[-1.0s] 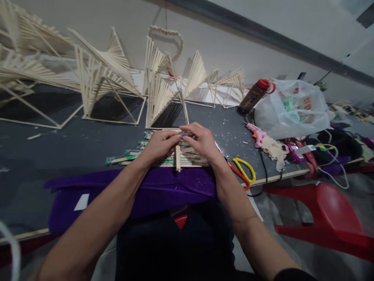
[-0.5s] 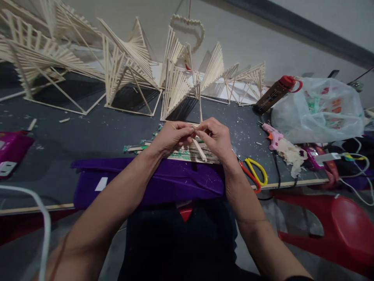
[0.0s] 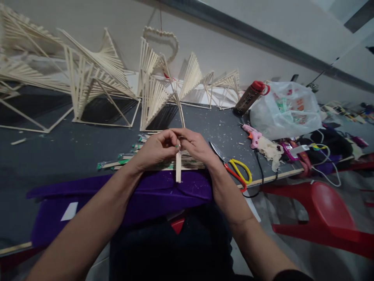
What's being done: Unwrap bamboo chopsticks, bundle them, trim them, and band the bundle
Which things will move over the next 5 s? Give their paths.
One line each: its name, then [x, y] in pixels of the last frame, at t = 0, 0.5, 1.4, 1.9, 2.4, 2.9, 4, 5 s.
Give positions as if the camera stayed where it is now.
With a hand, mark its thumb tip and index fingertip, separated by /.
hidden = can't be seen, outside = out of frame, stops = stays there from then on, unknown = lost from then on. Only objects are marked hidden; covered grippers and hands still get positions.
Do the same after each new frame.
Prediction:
small bundle of bare bamboo chopsticks: [178, 158] [172, 152] [172, 153] [177, 141] [182, 153] [176, 155] [177, 160] [181, 156]
left hand: [181, 150]/[174, 145] [175, 143]/[177, 140] [173, 143]/[176, 143] [174, 140]/[171, 140] [180, 147]/[181, 146] [180, 142]/[174, 139] [181, 146]/[175, 145] [178, 145]/[172, 140]
right hand: [181, 139]/[168, 134] [178, 141]/[171, 137] [182, 141]/[179, 142] [190, 139]/[188, 141] [183, 143]/[180, 144] [181, 140]/[180, 141] [181, 142]/[175, 141] [178, 143]/[175, 143]

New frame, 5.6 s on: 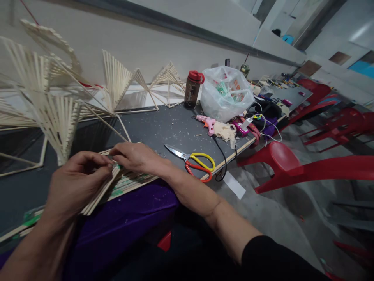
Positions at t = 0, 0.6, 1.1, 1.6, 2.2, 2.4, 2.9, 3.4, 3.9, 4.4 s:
small bundle of bare bamboo chopsticks: [106, 184] [122, 173] [115, 186] [119, 183] [120, 178] [120, 169] [108, 164] [112, 152] [164, 112] [170, 119]
left hand: [114, 167]/[106, 165] [120, 165]/[113, 166] [117, 169]/[119, 167] [116, 172]/[120, 172] [114, 177]/[115, 178] [120, 173]/[123, 170] [118, 172]/[121, 176] [117, 171]/[122, 177] [112, 166]/[112, 157] [117, 168]/[120, 163]
right hand: [111, 158]/[108, 160] [119, 162]/[116, 164] [124, 166]/[123, 169] [127, 165]/[125, 166] [128, 159]/[127, 159] [121, 157]/[116, 156] [100, 159]/[106, 156] [102, 166]/[103, 165] [158, 121]/[156, 118] [167, 126]/[165, 127]

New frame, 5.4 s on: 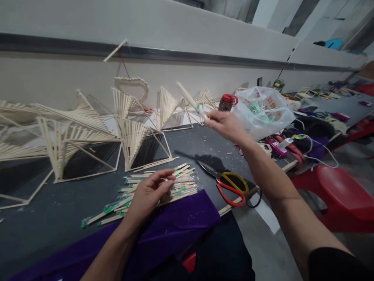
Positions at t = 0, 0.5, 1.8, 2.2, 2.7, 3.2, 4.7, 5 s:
bunch of chopsticks in clear and green wrappers: [153, 193] [153, 193] [153, 193] [153, 193] [153, 193] [158, 194] [152, 185] [139, 171]
left hand: [175, 181]/[174, 172] [176, 183]/[177, 183] [135, 180]/[140, 173] [131, 179]/[132, 176] [140, 177]/[141, 171] [153, 189]/[154, 178] [151, 174]/[157, 164] [134, 155]/[144, 154]
right hand: [204, 123]/[203, 124] [192, 108]/[193, 105] [162, 171]/[163, 169] [171, 161]/[173, 156] [168, 156]/[168, 153] [167, 182]/[169, 176] [161, 184]/[162, 183] [161, 183]/[165, 184]

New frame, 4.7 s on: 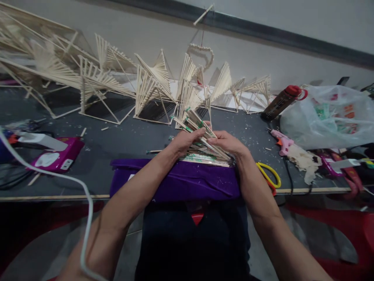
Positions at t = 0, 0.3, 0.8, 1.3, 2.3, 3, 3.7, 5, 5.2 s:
bunch of chopsticks in clear and green wrappers: [202, 139] [201, 122] [205, 120] [167, 110] [158, 113] [170, 112] [166, 117] [193, 118] [199, 117]
left hand: [206, 129]/[208, 126] [204, 107]/[207, 111] [216, 113]/[213, 113] [166, 89]/[177, 106] [153, 89]/[168, 104] [172, 97]/[179, 111] [164, 93]/[173, 108] [189, 117]/[196, 116] [196, 123]/[201, 114]
right hand: [208, 141]/[205, 143] [211, 139]/[209, 144] [216, 134]/[212, 136] [198, 145]/[201, 141] [201, 153]/[201, 138] [214, 139]/[212, 138] [207, 146]/[205, 142] [186, 137]/[186, 126] [188, 130]/[191, 127]

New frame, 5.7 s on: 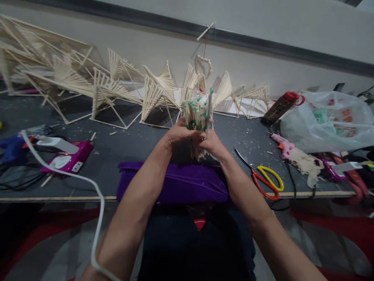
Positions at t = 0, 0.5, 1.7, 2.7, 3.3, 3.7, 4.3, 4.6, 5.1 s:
bunch of chopsticks in clear and green wrappers: [198, 125] [203, 119] [209, 123] [205, 121] [209, 126] [209, 123] [232, 119] [251, 112] [270, 107]
left hand: [206, 136]/[209, 120] [216, 119]/[215, 116] [221, 118]/[219, 113] [223, 119]/[218, 114] [227, 128]/[224, 116] [220, 128]/[220, 108] [213, 132]/[212, 121] [214, 134]/[213, 127] [211, 134]/[210, 131]
right hand: [192, 143]/[193, 138] [195, 141]/[195, 131] [209, 113]/[210, 86] [205, 139]/[202, 134] [205, 134]/[202, 128] [199, 129]/[198, 125] [223, 114]/[221, 116] [246, 100]/[240, 103] [268, 96]/[266, 94]

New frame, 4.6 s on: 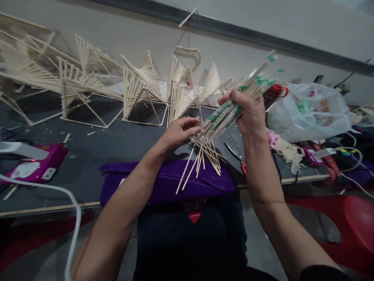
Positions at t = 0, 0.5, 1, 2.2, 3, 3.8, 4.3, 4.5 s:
bunch of chopsticks in clear and green wrappers: [237, 105] [255, 100] [253, 104] [209, 133] [143, 136] [134, 145] [147, 141] [147, 141]
loose unwrapped bamboo chopsticks: [202, 154] [202, 154] [202, 154] [202, 154] [202, 154] [202, 154] [215, 148] [211, 149]
left hand: [202, 129]/[201, 122] [199, 129]/[198, 126] [200, 132]/[198, 129] [211, 154]/[211, 148] [144, 144]/[138, 142] [139, 153]/[129, 137] [155, 146]/[148, 136] [200, 169]/[183, 164]
right hand: [231, 92]/[226, 96] [253, 89]/[251, 86] [249, 93]/[248, 94] [227, 92]/[213, 100] [216, 131]/[212, 128] [216, 133]/[215, 133] [206, 149]/[215, 143] [204, 155]/[213, 144]

